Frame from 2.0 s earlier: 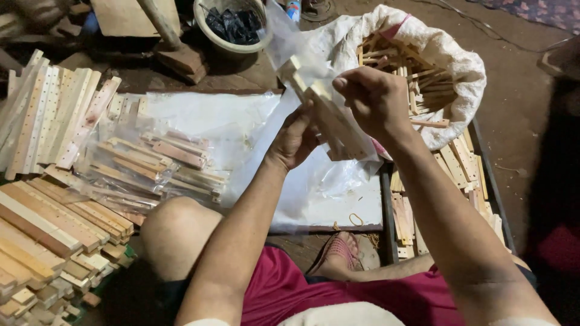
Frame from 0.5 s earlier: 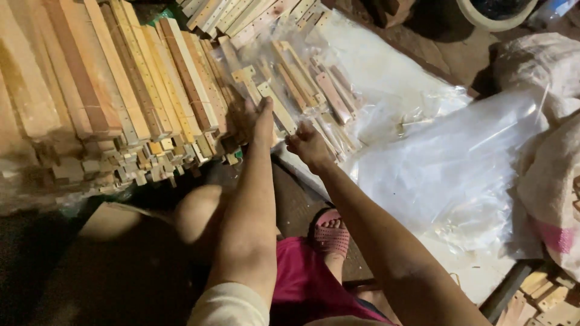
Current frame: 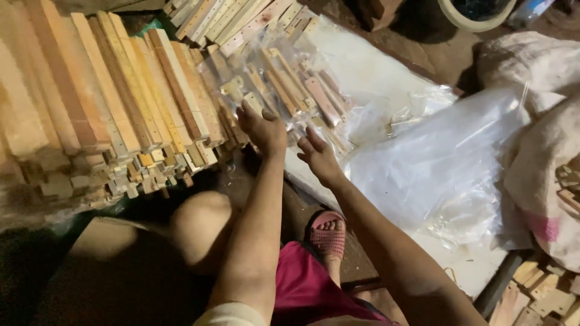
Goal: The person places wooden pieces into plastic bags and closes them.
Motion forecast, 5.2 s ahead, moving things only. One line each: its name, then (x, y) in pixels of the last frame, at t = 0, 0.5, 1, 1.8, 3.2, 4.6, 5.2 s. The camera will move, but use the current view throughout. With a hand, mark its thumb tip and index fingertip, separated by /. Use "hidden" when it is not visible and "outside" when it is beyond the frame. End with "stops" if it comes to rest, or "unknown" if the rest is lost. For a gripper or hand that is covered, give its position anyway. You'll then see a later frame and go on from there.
clear bag of pale wooden pieces: (237, 95) (312, 151) (312, 151) (312, 151) (229, 68) (270, 113) (270, 113)
clear plastic bag: hidden hidden hidden hidden hidden (495, 247) outside
left hand: (266, 113)/(244, 101) (466, 146)/(461, 143) (472, 209)/(469, 206) (486, 225)/(480, 220) (243, 75)/(226, 81) (546, 194)/(534, 191) outside
right hand: (299, 135)/(309, 128) (464, 200)/(463, 196) (485, 234)/(490, 240) (469, 237)/(468, 252) (255, 98)/(255, 86) (508, 242)/(509, 249) outside

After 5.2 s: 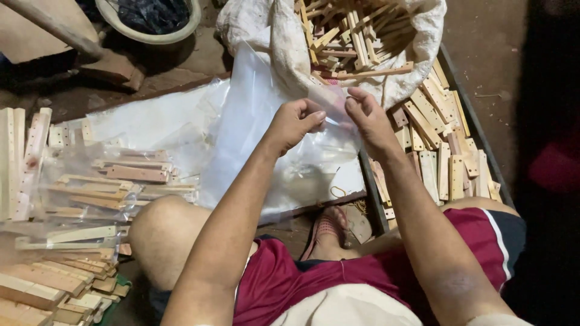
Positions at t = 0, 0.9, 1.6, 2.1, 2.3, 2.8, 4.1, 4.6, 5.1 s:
clear plastic bag: (330, 118) (302, 116) (309, 124) (309, 125) (335, 126) (365, 125) (374, 107) (377, 110) (357, 115)
bunch of short drilled wooden slats: hidden hidden hidden hidden hidden (423, 113) (444, 132) (463, 97) (363, 112)
left hand: (322, 116)/(324, 112) (301, 100)/(300, 105) (303, 108)/(303, 108) (295, 102)/(300, 102) (325, 102)/(326, 99) (366, 102)/(368, 96) (374, 74)/(376, 78) (379, 84)/(377, 89) (365, 77)/(368, 78)
right hand: (340, 98)/(341, 92) (300, 119)/(309, 110) (311, 107)/(316, 102) (376, 87)/(376, 88) (428, 125)/(435, 120) (424, 121)/(434, 120) (415, 150)/(439, 146) (485, 80)/(482, 78) (370, 103)/(373, 105)

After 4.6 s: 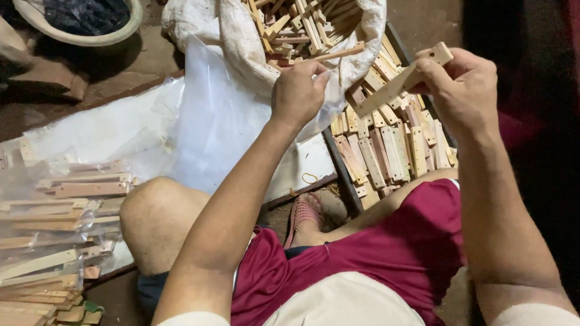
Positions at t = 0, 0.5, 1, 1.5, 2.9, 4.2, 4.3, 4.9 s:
clear plastic bag: (326, 101) (308, 109) (302, 102) (291, 109) (252, 90) (235, 89) (238, 95) (244, 116)
bunch of short drilled wooden slats: (403, 80) (313, 105) hidden hidden (250, 90) hidden hidden hidden
long notched wooden piece: hidden hidden hidden hidden hidden (341, 8) (321, 40) (249, 86)
left hand: (325, 75)/(324, 81) (309, 70)/(312, 70) (299, 81)/(300, 78) (280, 86)/(284, 85) (233, 67)/(240, 59) (220, 61)/(220, 72) (223, 69)/(223, 80) (232, 84)/(232, 94)
right hand: (421, 61)/(418, 60) (319, 95)/(323, 96) (317, 82)/(319, 81) (299, 101)/(298, 94) (296, 16)/(296, 15) (413, 1)/(414, 11) (388, 16)/(392, 27) (251, 105)/(267, 108)

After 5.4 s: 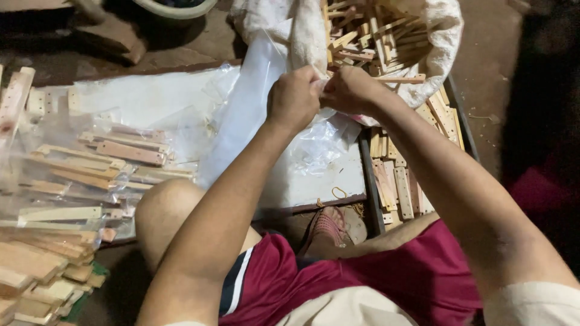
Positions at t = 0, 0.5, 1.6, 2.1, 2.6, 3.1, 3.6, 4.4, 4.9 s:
clear plastic bag: (319, 104) (333, 81) (313, 114) (306, 115) (315, 96) (335, 129) (322, 135) (321, 127) (313, 109)
bunch of short drilled wooden slats: hidden hidden hidden hidden hidden (325, 165) (306, 165) (301, 162) (322, 143)
long notched wooden piece: (328, 89) (333, 86) hidden hidden hidden (321, 140) (302, 153) (299, 148) (301, 130)
long reddish notched wooden piece: (391, 80) (373, 84) (324, 84) hidden hidden hidden hidden hidden (294, 131)
left hand: (318, 85)/(319, 89) (318, 70)/(319, 73) (313, 78)/(312, 83) (304, 82)/(303, 87) (314, 138)/(295, 48) (337, 140)/(344, 119) (319, 149)/(321, 137) (315, 139)/(315, 131) (313, 105)/(312, 102)
right hand: (320, 102)/(330, 106) (416, 94)/(413, 85) (330, 78)/(335, 73) (313, 86)/(326, 78) (333, 58)/(317, 59) (380, 62)/(371, 54) (379, 98)/(376, 88) (396, 10)/(388, 29) (388, 38)/(388, 10)

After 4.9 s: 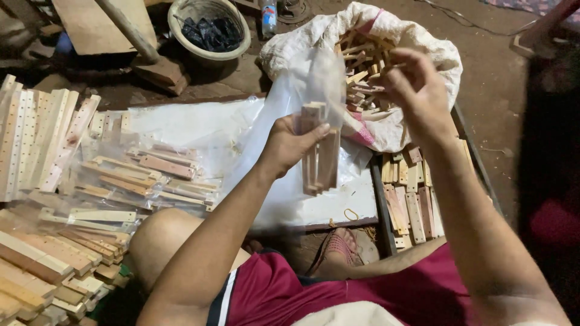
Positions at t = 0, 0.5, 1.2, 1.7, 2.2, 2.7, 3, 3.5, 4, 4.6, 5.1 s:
clear plastic bag: (321, 131) (303, 145) (287, 119) (241, 137) (172, 134) (133, 137) (129, 134) (166, 138) stops
bunch of short drilled wooden slats: (328, 161) (320, 167) (312, 137) (265, 151) (188, 136) (147, 134) (142, 134) (177, 137) stops
long notched wooden piece: (310, 149) (301, 160) (287, 127) (244, 148) (171, 139) (125, 138) (124, 135) (164, 141) stops
long reddish notched wooden piece: (306, 152) (294, 163) (280, 130) (243, 151) hidden hidden hidden hidden hidden hidden hidden
clear plastic bag: hidden hidden hidden hidden hidden hidden hidden hidden (334, 178) (346, 156) (351, 176)
left hand: (325, 131)/(325, 128) (278, 66)/(284, 76) (305, 118)/(296, 107) (257, 151)/(249, 145) (193, 148)/(184, 147) (156, 148)/(158, 150) (155, 145)/(150, 150) (249, 112)/(256, 126) (307, 137)/(306, 142) (326, 120)/(330, 153) (341, 134)/(343, 134)
right hand: (388, 75)/(391, 53) (308, 190)/(316, 190) (306, 174)/(308, 171) (274, 170)/(275, 164) (200, 145)/(206, 146) (170, 138)/(179, 138) (175, 136)/(182, 134) (268, 157)/(277, 143) (342, 167)/(352, 170) (355, 142)/(355, 143) (302, 238)/(315, 231)

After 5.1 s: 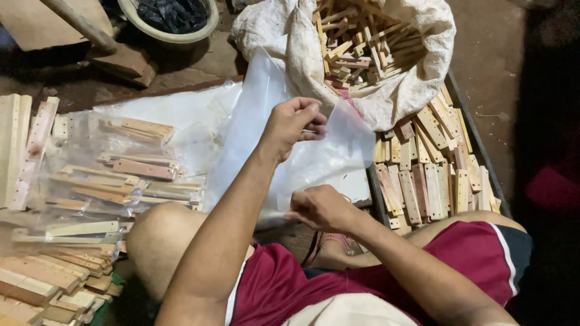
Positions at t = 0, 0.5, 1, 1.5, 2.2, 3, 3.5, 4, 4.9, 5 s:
clear plastic bag: (331, 149) (319, 127) (314, 120) (291, 90) (330, 121) (316, 107) (326, 112) (328, 105) (328, 97) (328, 97)
left hand: (317, 106)/(319, 105) (332, 148)/(314, 119) (302, 85)/(309, 98) (224, 53)/(234, 61) (334, 124)/(334, 95) (339, 107)/(317, 109) (334, 123)/(329, 110) (327, 109)/(324, 104) (323, 104)/(323, 103) (324, 104)/(324, 103)
right hand: (286, 218)/(299, 209) (322, 117)/(325, 127) (310, 149)/(319, 90) (343, 124)/(342, 123) (327, 107)/(338, 127) (322, 105)/(328, 111) (324, 101)/(330, 108) (332, 93)/(337, 101) (331, 86)/(336, 94) (331, 87)/(336, 94)

